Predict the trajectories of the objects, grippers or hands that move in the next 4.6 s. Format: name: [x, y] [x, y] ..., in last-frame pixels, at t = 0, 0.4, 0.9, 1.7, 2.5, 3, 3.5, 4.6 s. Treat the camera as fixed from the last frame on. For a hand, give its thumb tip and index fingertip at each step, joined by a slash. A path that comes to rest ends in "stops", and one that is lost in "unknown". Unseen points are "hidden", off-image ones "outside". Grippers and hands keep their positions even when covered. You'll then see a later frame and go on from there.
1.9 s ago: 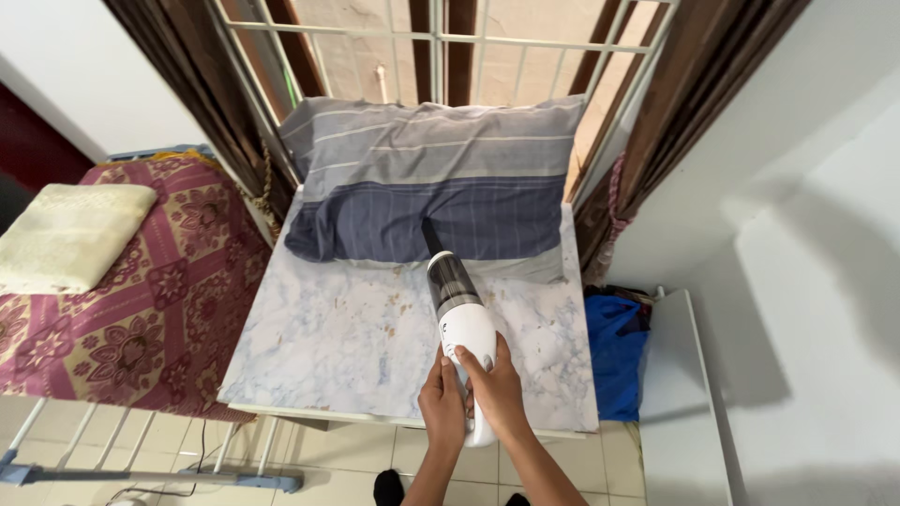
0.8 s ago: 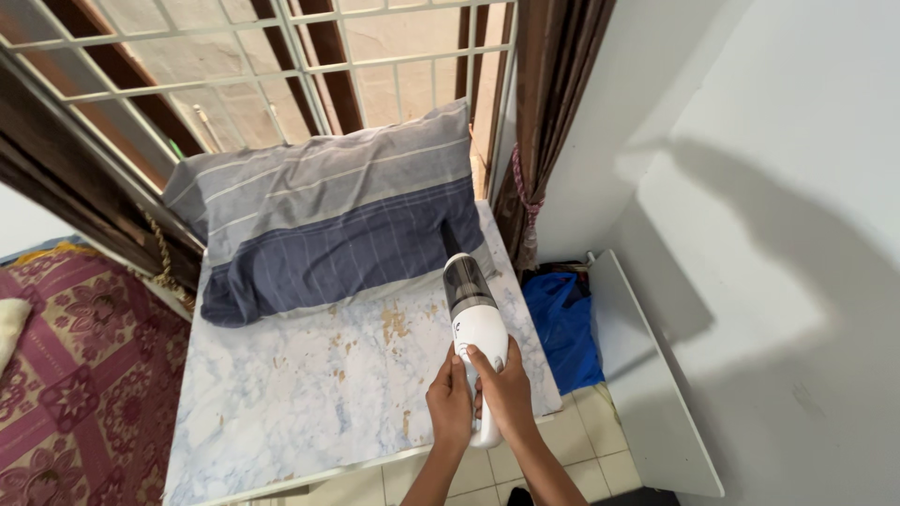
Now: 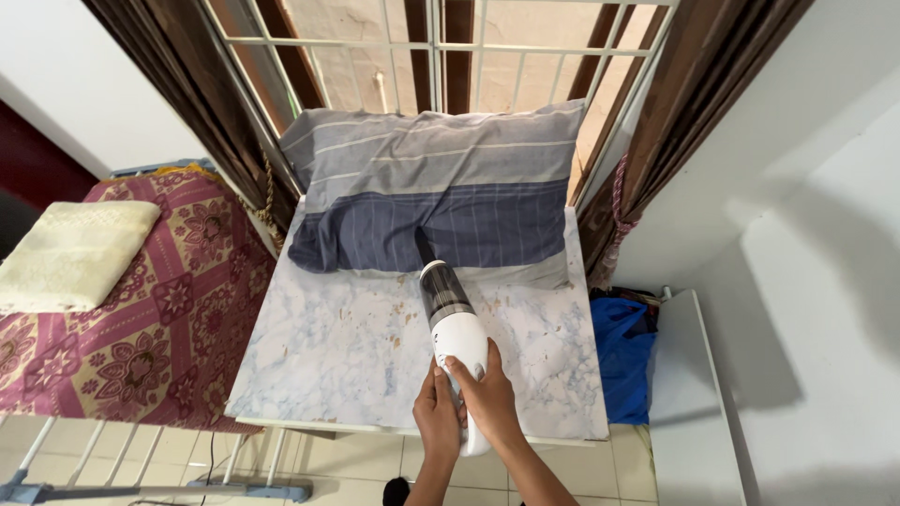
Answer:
white handheld vacuum cleaner: [456, 325] [473, 321] [538, 326] [529, 327] [473, 335] [542, 339] [557, 346] [499, 343]
left hand: [439, 370]/[442, 355] [456, 367]/[455, 348] [511, 365]/[513, 347] [501, 364]/[504, 348] [460, 377]/[458, 364] [526, 375]/[515, 357] [539, 374]/[527, 362] [490, 383]/[482, 370]
right hand: [448, 360]/[486, 340] [467, 356]/[497, 337] [530, 357]/[549, 348] [517, 358]/[550, 350] [468, 370]/[506, 351] [536, 369]/[559, 361] [550, 371]/[566, 369] [500, 379]/[530, 354]

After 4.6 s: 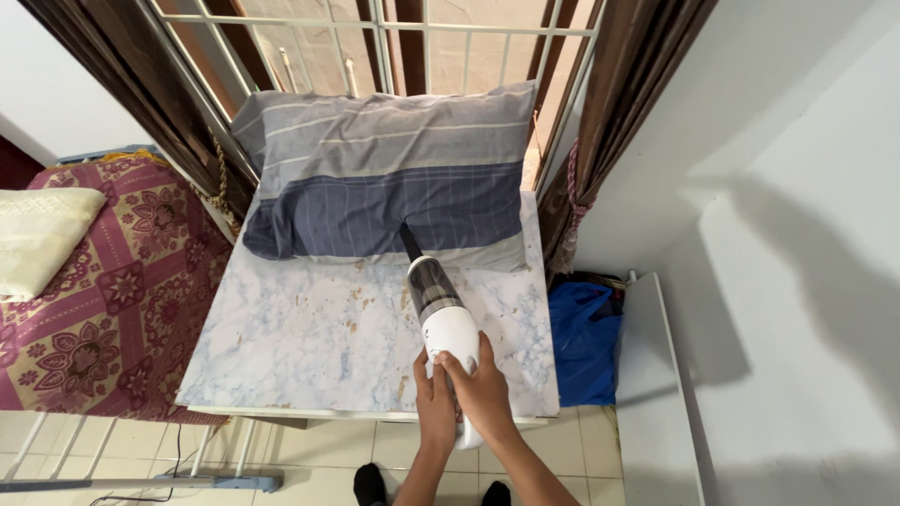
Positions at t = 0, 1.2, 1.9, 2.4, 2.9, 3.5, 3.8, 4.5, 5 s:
white handheld vacuum cleaner: [446, 320] [459, 309] [455, 321] [412, 315] [393, 319] [495, 330] [511, 326] [415, 314] [348, 309]
left hand: [436, 360]/[432, 348] [442, 345]/[442, 336] [435, 348]/[436, 333] [390, 349]/[397, 336] [372, 352]/[378, 340] [477, 354]/[475, 343] [492, 352]/[491, 342] [393, 348]/[402, 338] [330, 347]/[341, 333]
right hand: [442, 355]/[477, 331] [446, 339]/[484, 325] [438, 345]/[464, 344] [388, 345]/[437, 337] [371, 350]/[421, 340] [481, 352]/[505, 350] [500, 348]/[525, 346] [387, 346]/[446, 332] [313, 342]/[374, 327]

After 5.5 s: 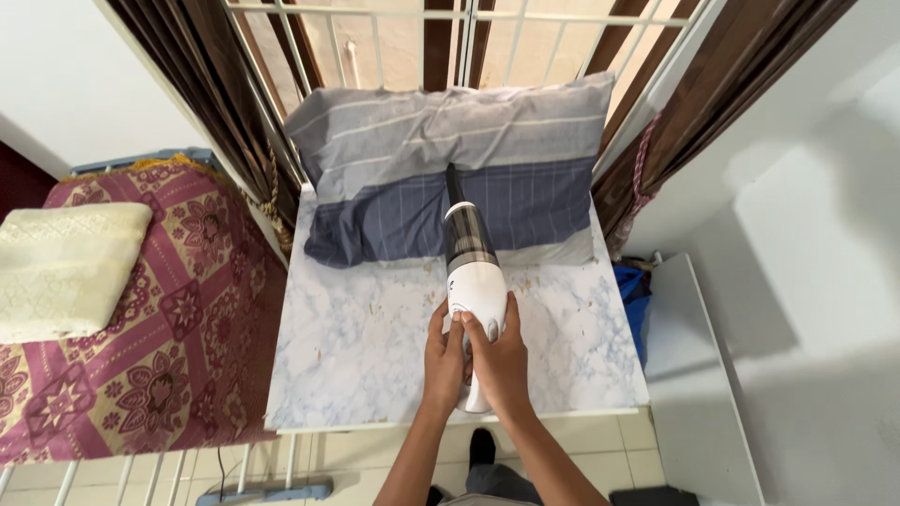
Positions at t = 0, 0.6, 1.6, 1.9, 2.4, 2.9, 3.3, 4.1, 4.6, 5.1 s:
white handheld vacuum cleaner: [474, 278] [507, 220] [477, 183] [505, 179] [440, 178] [492, 179] [500, 183] [498, 199] [495, 207] [439, 215]
left hand: [456, 315]/[456, 299] [491, 256]/[486, 245] [456, 211]/[470, 214] [481, 210]/[495, 212] [419, 219]/[446, 226] [468, 211]/[485, 211] [474, 215]/[493, 215] [473, 233]/[491, 226] [469, 244]/[486, 238] [416, 255]/[449, 268]
right hand: [466, 316]/[509, 297] [508, 255]/[541, 233] [476, 213]/[518, 192] [499, 206]/[545, 188] [432, 210]/[482, 179] [486, 209]/[531, 190] [492, 216]/[539, 192] [495, 238]/[540, 213] [489, 246]/[534, 218] [433, 258]/[480, 222]

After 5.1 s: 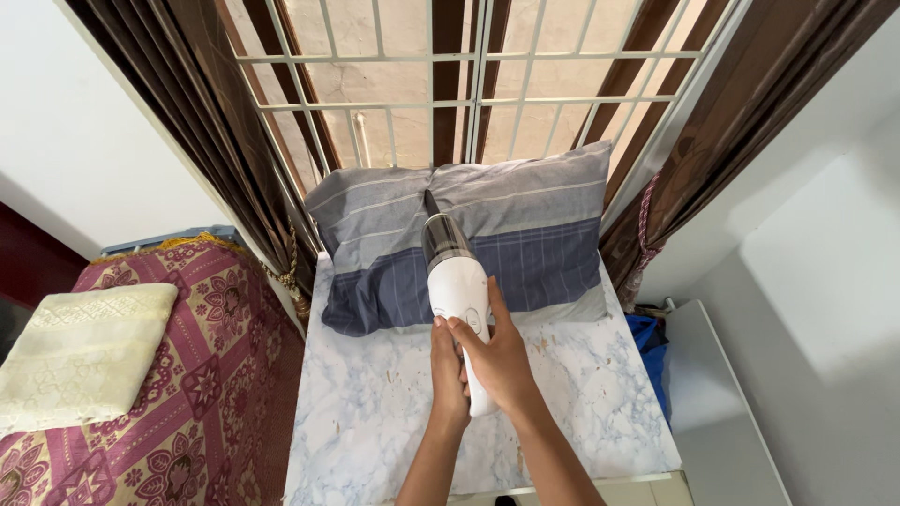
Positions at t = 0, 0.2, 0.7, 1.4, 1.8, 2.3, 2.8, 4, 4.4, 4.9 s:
white handheld vacuum cleaner: [456, 278] [473, 280] [527, 281] [442, 293] [486, 295] [491, 295] [405, 301] [545, 310] [517, 307] [449, 310]
left hand: [435, 318]/[467, 328] [452, 319]/[481, 334] [502, 314]/[525, 315] [421, 337]/[453, 342] [461, 331]/[488, 329] [463, 329]/[491, 330] [378, 343]/[418, 352] [526, 348]/[535, 333] [495, 348]/[520, 348] [430, 355]/[459, 358]
right hand: [453, 322]/[495, 282] [470, 323]/[511, 286] [520, 321]/[566, 294] [433, 336]/[479, 296] [478, 338]/[526, 306] [479, 337]/[528, 309] [383, 347]/[441, 308] [547, 354]/[585, 328] [513, 353]/[556, 316] [448, 356]/[487, 311]

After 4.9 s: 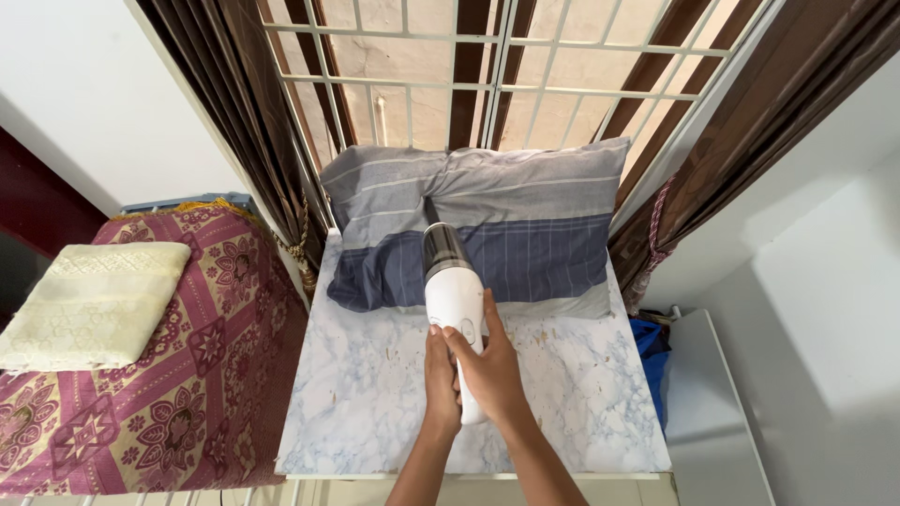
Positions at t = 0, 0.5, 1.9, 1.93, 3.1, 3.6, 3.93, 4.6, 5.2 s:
white handheld vacuum cleaner: [453, 287] [494, 281] [456, 291] [458, 291] [496, 299] [457, 306] [522, 304] [580, 313] [470, 302]
left hand: [430, 329]/[459, 336] [474, 317]/[481, 302] [434, 328]/[454, 316] [437, 328]/[454, 315] [473, 336]/[495, 328] [439, 344]/[457, 334] [502, 342]/[516, 327] [559, 348]/[568, 335] [445, 339]/[470, 336]
right hand: [448, 329]/[491, 291] [495, 321]/[532, 293] [466, 321]/[490, 305] [468, 322]/[492, 305] [504, 336]/[530, 318] [468, 339]/[492, 321] [536, 343]/[556, 324] [585, 354]/[611, 333] [464, 342]/[500, 319]

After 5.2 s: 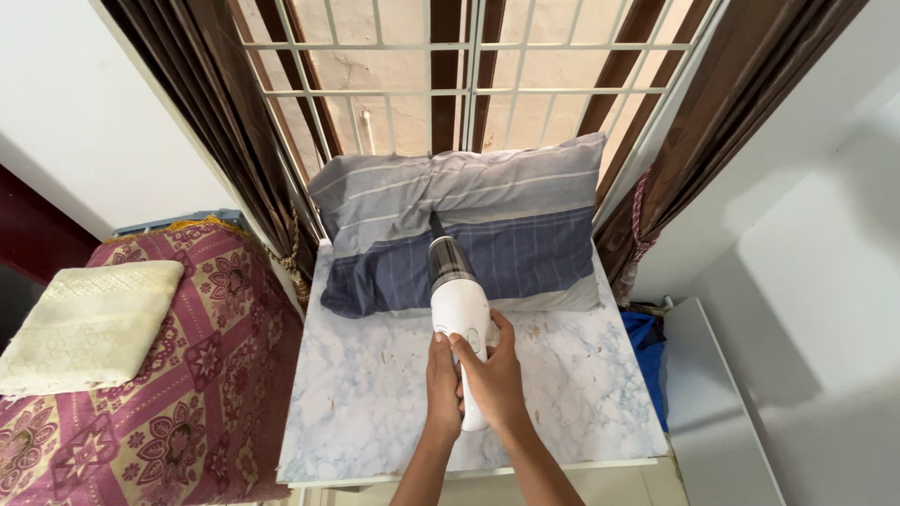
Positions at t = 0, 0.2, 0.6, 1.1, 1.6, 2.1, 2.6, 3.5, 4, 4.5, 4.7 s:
white handheld vacuum cleaner: [458, 298] [439, 300] [459, 298] [545, 295] [503, 289] [430, 295] [482, 286] [463, 294] [448, 301] [512, 299] [524, 301]
left hand: [436, 336]/[461, 333] [419, 337]/[445, 332] [439, 333]/[450, 320] [527, 327]/[527, 311] [479, 325]/[497, 316] [411, 331]/[433, 323] [465, 321]/[475, 306] [439, 331]/[459, 320] [430, 337]/[443, 322] [493, 333]/[494, 318] [502, 333]/[502, 317]
right hand: [453, 336]/[489, 313] [435, 338]/[470, 314] [461, 335]/[494, 310] [552, 332]/[583, 318] [501, 325]/[534, 307] [428, 331]/[461, 308] [485, 325]/[517, 304] [458, 331]/[492, 307] [448, 338]/[481, 314] [514, 338]/[545, 320] [524, 338]/[555, 322]

